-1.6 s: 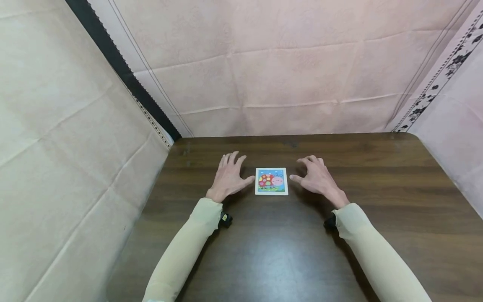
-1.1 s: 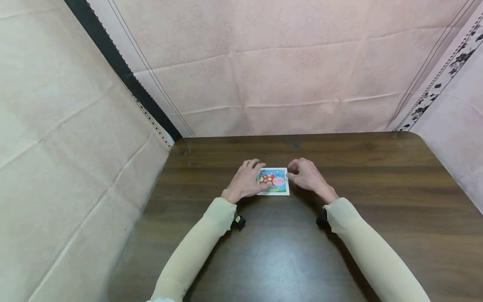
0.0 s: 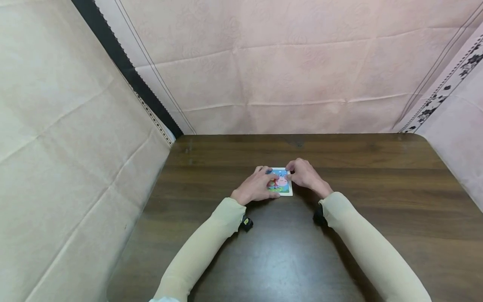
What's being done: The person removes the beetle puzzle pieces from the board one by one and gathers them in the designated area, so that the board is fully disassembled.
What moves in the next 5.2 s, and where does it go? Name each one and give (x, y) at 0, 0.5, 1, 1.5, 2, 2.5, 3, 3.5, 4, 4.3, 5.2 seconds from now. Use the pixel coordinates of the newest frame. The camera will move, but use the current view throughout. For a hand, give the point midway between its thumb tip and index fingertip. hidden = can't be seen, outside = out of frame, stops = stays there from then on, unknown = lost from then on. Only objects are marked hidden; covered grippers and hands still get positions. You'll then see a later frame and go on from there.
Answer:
blue corner puzzle piece: (284, 174) (284, 173) (284, 172) (283, 172) (287, 170) (304, 167) (322, 167) (331, 166) stops
left hand: (278, 187) (278, 188) (278, 187) (271, 184) stops
right hand: (284, 173) (284, 174) (284, 173) (283, 173) (287, 171) (304, 168) (321, 167) (331, 166) (332, 168) (333, 169) (302, 174)

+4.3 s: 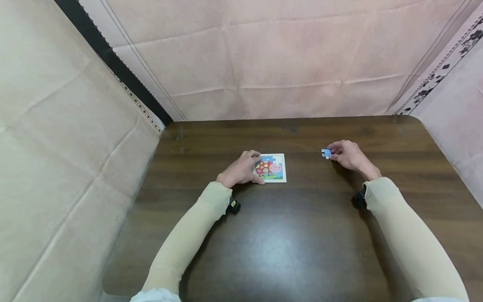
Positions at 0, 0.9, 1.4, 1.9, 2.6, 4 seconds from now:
right hand: (327, 154) (296, 159) (279, 166) stops

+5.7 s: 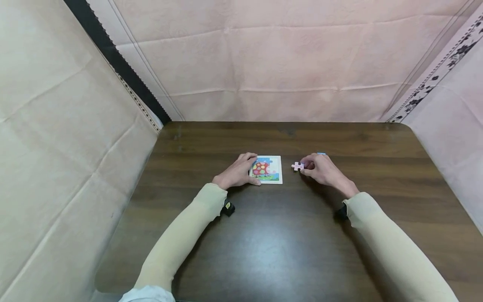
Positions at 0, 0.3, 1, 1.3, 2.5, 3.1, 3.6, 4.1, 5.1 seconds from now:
pink puzzle piece: (298, 166) (306, 167) (321, 168) stops
right hand: (300, 168) (307, 169) (322, 169) (324, 169) (320, 167) (295, 171) (278, 177) stops

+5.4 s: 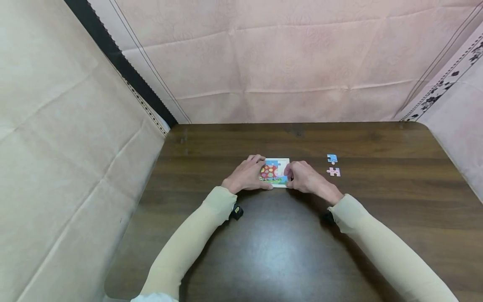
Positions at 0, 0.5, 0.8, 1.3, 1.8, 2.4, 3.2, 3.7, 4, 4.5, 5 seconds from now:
blue and green corner puzzle piece: (283, 180) (284, 180) (287, 180) (296, 180) (309, 181) (328, 183) (339, 186) stops
right hand: (284, 181) (285, 181) (288, 182) (299, 182) (312, 183) (331, 185) (340, 188) (340, 188) (339, 188) (340, 185) (333, 179)

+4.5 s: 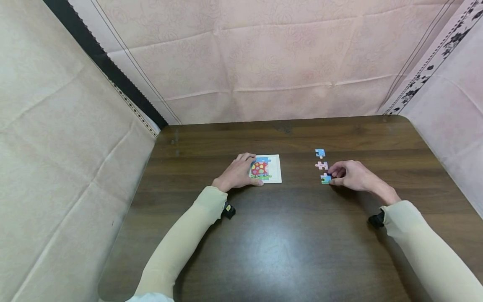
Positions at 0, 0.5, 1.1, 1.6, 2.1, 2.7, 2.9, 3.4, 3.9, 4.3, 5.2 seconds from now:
blue edge puzzle piece: (264, 160) (264, 160) (264, 160) (264, 160) (264, 160) (265, 160) (264, 159) (265, 159) (265, 158) (270, 157) (294, 152)
right hand: (328, 178) (321, 172) (298, 166) (280, 166) (270, 163) (268, 161) (267, 161) (267, 160) (268, 159) (275, 158) (298, 154)

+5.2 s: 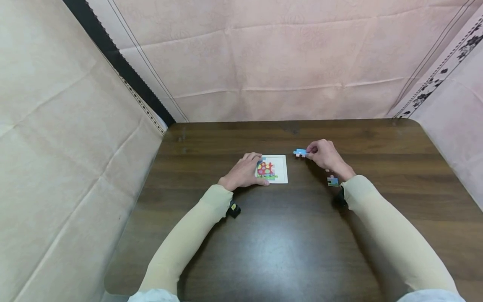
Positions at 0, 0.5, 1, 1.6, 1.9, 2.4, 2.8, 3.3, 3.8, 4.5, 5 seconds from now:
blue edge puzzle piece: (300, 153) (309, 152) stops
right hand: (305, 155) (313, 154) (315, 153) (315, 154) (314, 154) (311, 153) (308, 151) (287, 158) (273, 167) stops

